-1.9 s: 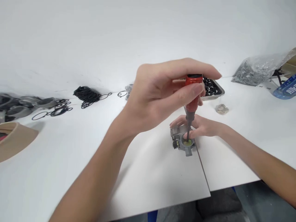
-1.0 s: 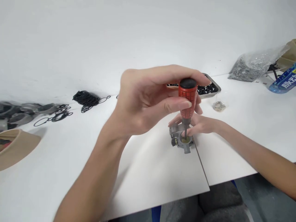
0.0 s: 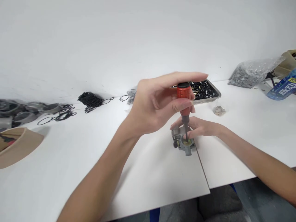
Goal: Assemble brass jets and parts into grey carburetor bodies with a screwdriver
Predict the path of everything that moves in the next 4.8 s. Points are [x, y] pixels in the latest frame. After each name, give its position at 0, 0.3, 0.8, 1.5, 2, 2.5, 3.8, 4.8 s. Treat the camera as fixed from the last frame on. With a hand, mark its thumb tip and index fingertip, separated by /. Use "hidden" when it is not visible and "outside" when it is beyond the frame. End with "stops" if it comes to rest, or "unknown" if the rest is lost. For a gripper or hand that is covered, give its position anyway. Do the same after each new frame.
red-handled screwdriver: [185, 112] [164, 97] [169, 114] [173, 116] [174, 117] [176, 115] [179, 119] [179, 118]
grey carburetor body: [184, 141] [184, 141] [186, 141] [230, 127] [267, 102] hidden [267, 101] [267, 101]
left hand: [198, 109]/[204, 80] [161, 68]/[160, 55] [162, 108]/[158, 109] [165, 111]/[162, 111] [166, 110]/[163, 111] [171, 115]/[167, 113] [173, 124]/[176, 119] [173, 124]/[176, 120]
right hand: [186, 138]/[171, 129] [185, 137]/[172, 129] [188, 144]/[178, 132] [243, 134]/[230, 124] [276, 102]/[269, 98] unknown

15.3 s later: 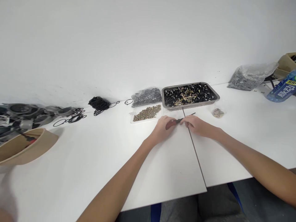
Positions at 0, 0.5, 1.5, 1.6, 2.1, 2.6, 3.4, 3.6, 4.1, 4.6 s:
red-handled screwdriver: [179, 120] [176, 120] [176, 121] [177, 121] [181, 119] [185, 119] [187, 121] stops
left hand: [173, 125]/[176, 122] [172, 125]/[175, 119] [174, 126]/[175, 120] [175, 126]/[175, 120] [181, 124]/[185, 121] [187, 127]/[192, 119] [190, 130]/[193, 127] [191, 130]/[193, 129] [194, 129]/[195, 128] [194, 128]/[194, 127]
right hand: [191, 124]/[181, 126] [192, 124]/[181, 126] [191, 124]/[181, 126] [191, 124]/[181, 126] [190, 124]/[182, 127] [193, 123]/[189, 126] [195, 121]/[191, 125] [196, 120]/[190, 124] stops

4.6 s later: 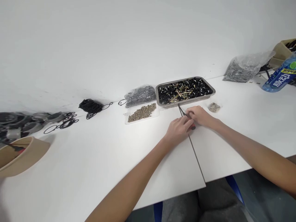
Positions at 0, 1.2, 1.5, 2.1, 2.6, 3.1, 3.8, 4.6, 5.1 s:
left hand: [191, 124]/[191, 123] [188, 127]/[190, 126] [188, 127]/[190, 126] [188, 120]/[187, 116] [189, 126]/[189, 125] [189, 125]/[190, 124] [188, 121]/[188, 117] [188, 124]/[189, 120] [188, 124]/[189, 121]

